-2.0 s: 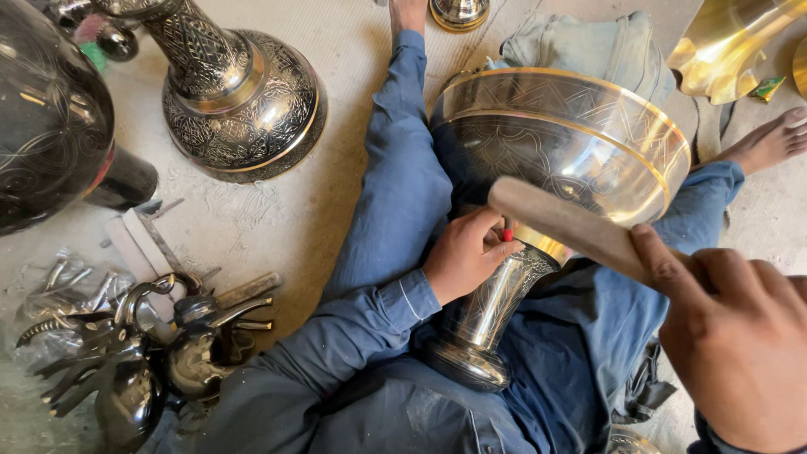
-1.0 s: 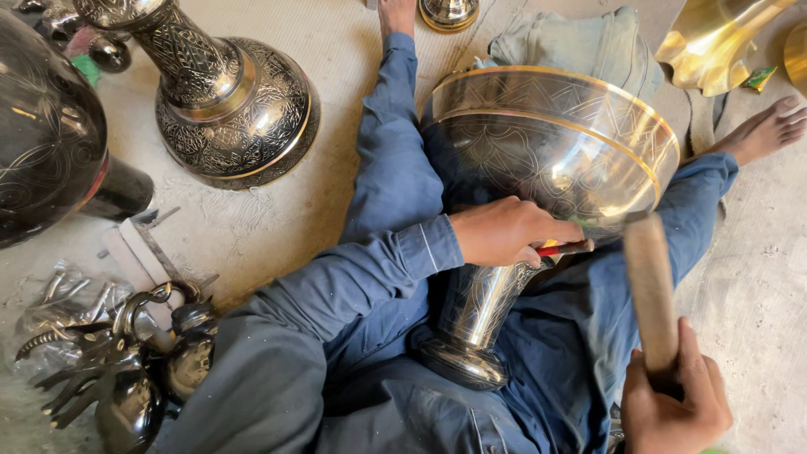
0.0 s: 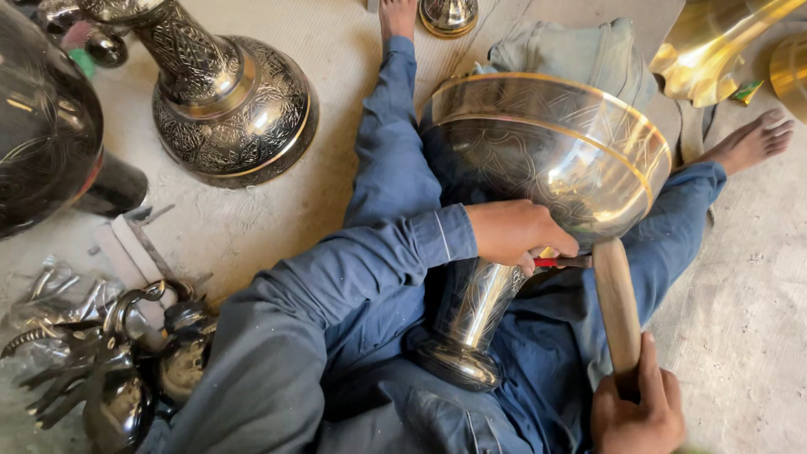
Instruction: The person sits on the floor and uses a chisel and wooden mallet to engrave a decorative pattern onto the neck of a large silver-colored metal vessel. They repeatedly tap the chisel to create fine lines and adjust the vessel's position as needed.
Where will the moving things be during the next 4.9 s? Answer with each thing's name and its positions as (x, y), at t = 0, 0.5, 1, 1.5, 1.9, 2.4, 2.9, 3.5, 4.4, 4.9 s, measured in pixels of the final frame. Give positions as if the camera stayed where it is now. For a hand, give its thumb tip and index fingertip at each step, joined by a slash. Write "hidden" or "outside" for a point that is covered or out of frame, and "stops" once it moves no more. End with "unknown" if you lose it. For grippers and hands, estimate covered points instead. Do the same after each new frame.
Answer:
small chisel with red grip: (560, 262) (555, 262) (486, 221) (485, 222) (490, 230) (494, 221) (564, 252) (564, 268) (527, 216) (503, 219)
wooden stick mallet: (619, 315) (617, 316) (617, 245) (573, 222) (555, 225) (549, 200) (660, 248) (642, 307) (638, 204) (592, 206)
left hand: (530, 278)/(566, 255) (523, 275)/(572, 255) (503, 239)/(486, 221) (506, 237)/(485, 223) (509, 239)/(490, 231) (513, 240)/(493, 231) (540, 271)/(589, 238) (534, 272)/(571, 266) (524, 241)/(527, 203) (518, 244)/(502, 218)
right hand: (615, 379)/(642, 345) (622, 376)/(656, 349) (629, 308)/(663, 265) (637, 253)/(602, 205) (616, 241)/(564, 198) (625, 231)/(573, 185) (708, 330)/(719, 281) (652, 356)/(683, 339) (704, 274)/(689, 221) (672, 250)/(642, 212)

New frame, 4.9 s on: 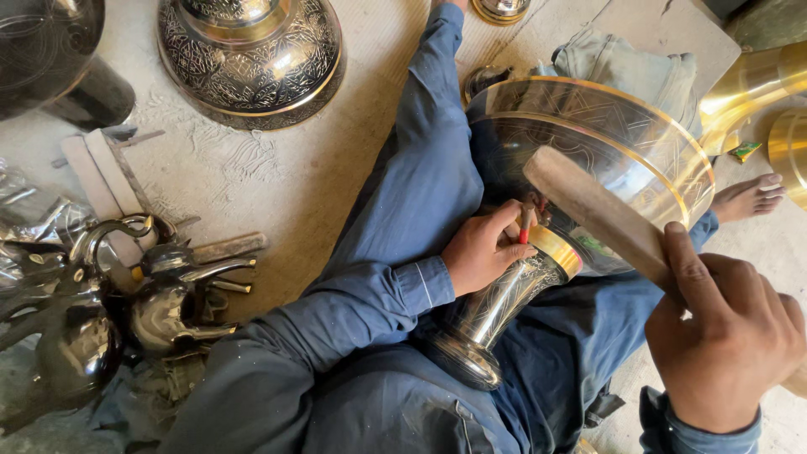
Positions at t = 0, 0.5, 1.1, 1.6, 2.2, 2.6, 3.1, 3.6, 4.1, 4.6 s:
small chisel with red grip: (525, 226) (513, 227) (544, 234) (539, 226) (571, 271) (570, 275) (569, 264) (564, 258) (569, 265) (571, 292)
wooden stick mallet: (624, 233) (601, 228) (636, 230) (620, 220) (638, 314) (635, 323) (673, 318) (636, 305) (623, 325) (628, 346)
left hand: (533, 252)/(523, 224) (527, 249)/(509, 230) (537, 258)/(551, 218) (536, 256)/(538, 224) (542, 289)/(593, 261) (539, 289)/(587, 268) (546, 284)/(578, 264) (543, 277)/(579, 245) (545, 287)/(585, 255) (535, 299)/(582, 292)
right hand: (691, 291)/(675, 250) (672, 260)/(635, 215) (715, 311)/(695, 255) (692, 291)/(673, 243) (591, 354)/(645, 332) (617, 371)/(662, 352) (631, 370)/(667, 339) (636, 366)/(672, 334) (591, 370)/(642, 341) (603, 389)/(644, 364)

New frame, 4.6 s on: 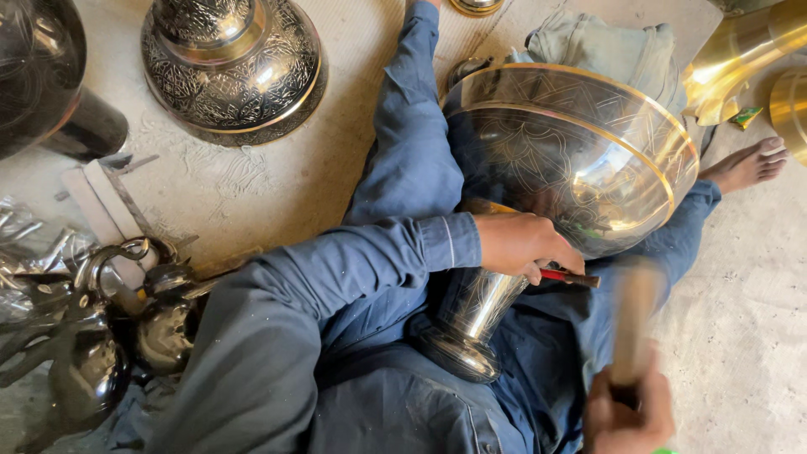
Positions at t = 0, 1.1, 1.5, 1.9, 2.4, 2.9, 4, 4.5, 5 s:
small chisel with red grip: (567, 277) (570, 267) (568, 253) (536, 226) (532, 231) (546, 238) (560, 290) (551, 304) (554, 299)
wooden stick mallet: (632, 328) (628, 360) (651, 316) (637, 223) (608, 254) (645, 284) (632, 358) (602, 349) (610, 353)
left hand: (532, 288)/(579, 276) (538, 285)/(579, 263) (541, 273)/(584, 241) (530, 253)/(540, 211) (529, 253)/(540, 213) (531, 264)/(558, 218) (523, 296)/(571, 292) (519, 303)/(558, 308) (521, 298)/(557, 303)
right hand: (610, 373)/(649, 345) (594, 384)/(634, 369) (622, 356)/(663, 327) (671, 277)/(661, 236) (632, 312)/(656, 264) (624, 340)/(665, 307) (593, 383)/(626, 363) (592, 384)/(628, 368) (598, 383)/(633, 375)

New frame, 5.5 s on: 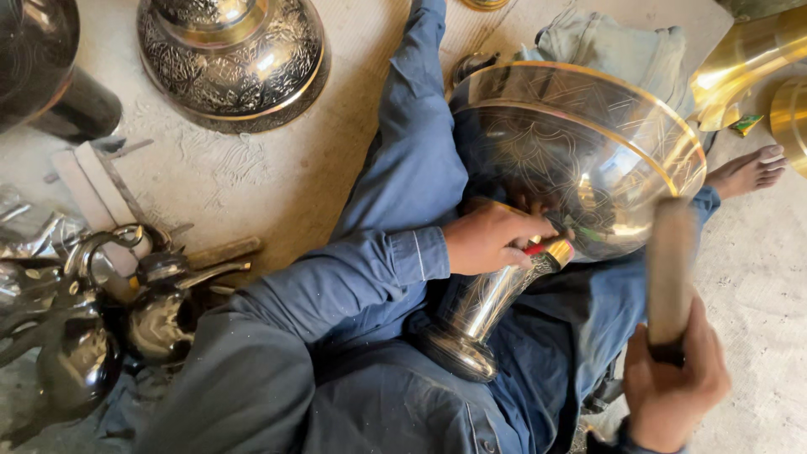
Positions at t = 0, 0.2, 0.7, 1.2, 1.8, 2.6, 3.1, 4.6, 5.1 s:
small chisel with red grip: (542, 246) (523, 228) (499, 220) (518, 230) (556, 248) (548, 263) (552, 265) (551, 256) (552, 279)
wooden stick mallet: (670, 280) (641, 222) (583, 212) (601, 241) (652, 281) (624, 311) (619, 303) (641, 279) (609, 311)
left hand: (526, 265)/(552, 235) (518, 252)/(530, 211) (509, 246)/(499, 218) (517, 255)/(525, 207) (535, 270)/(571, 242) (520, 284)/(569, 255) (522, 281)/(567, 253) (529, 277)/(566, 242) (525, 293)/(566, 276)
right hand: (649, 333)/(672, 294) (673, 289)/(671, 238) (639, 252)/(614, 203) (667, 281)/(647, 237) (654, 342)/(675, 299) (608, 355)/(650, 332) (616, 350)/(647, 322) (631, 338)/(659, 299) (613, 364)/(647, 337)

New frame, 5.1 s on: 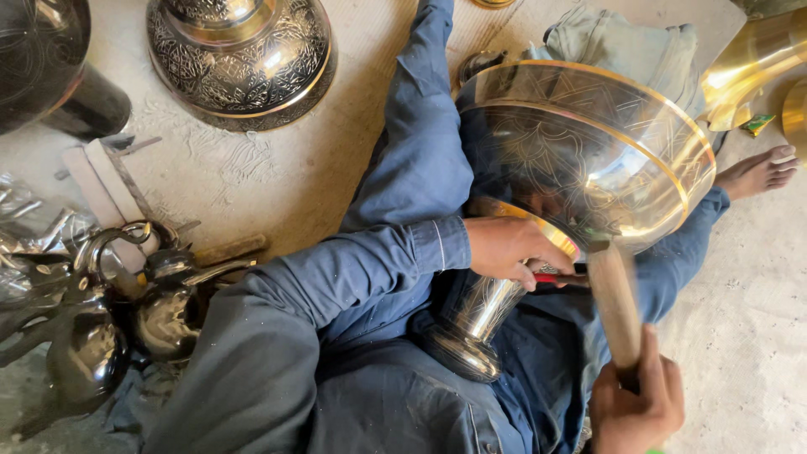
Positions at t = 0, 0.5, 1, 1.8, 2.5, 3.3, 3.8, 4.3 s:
large engraved silver vessel with gold bands: (557, 195) (557, 195) (557, 195) (557, 195) (552, 197) (572, 176) (572, 168) (571, 165)
small chisel with red grip: (559, 279) (552, 293) (548, 246) (513, 226) (712, 96) (752, 21) (718, 9) hidden
wooden stick mallet: (617, 311) (605, 323) (658, 287) (609, 238) (685, 300) (715, 368) outside (675, 326)
left hand: (531, 292)/(573, 276) (520, 302)/(554, 301) (533, 268)/(560, 232) (522, 250)/(516, 225) (672, 96)/(672, 81) (731, 29)/(718, 25) outside outside
right hand: (619, 365)/(655, 339) (599, 366)/(623, 349) (628, 328)/(672, 299) (667, 274)/(644, 225) (636, 316)/(658, 316) (675, 393)/(665, 394) (746, 404)/(737, 400) (664, 412)/(663, 408)

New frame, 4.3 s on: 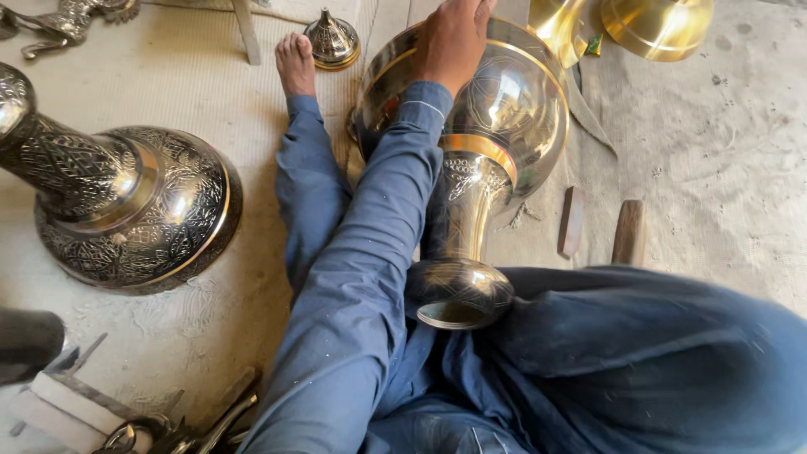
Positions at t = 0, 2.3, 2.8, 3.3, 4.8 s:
large engraved silver vessel with gold bands: (469, 158) (464, 160) (480, 158) (489, 165) (486, 186)
small chisel with red grip: hidden (418, 2) (437, 13) (435, 43) (378, 62)
wooden stick mallet: (628, 235) hidden hidden (650, 245) hidden
left hand: outside (434, 23)/(427, 35) (450, 35)/(443, 45) (453, 61)/(454, 60) (390, 69)/(393, 77)

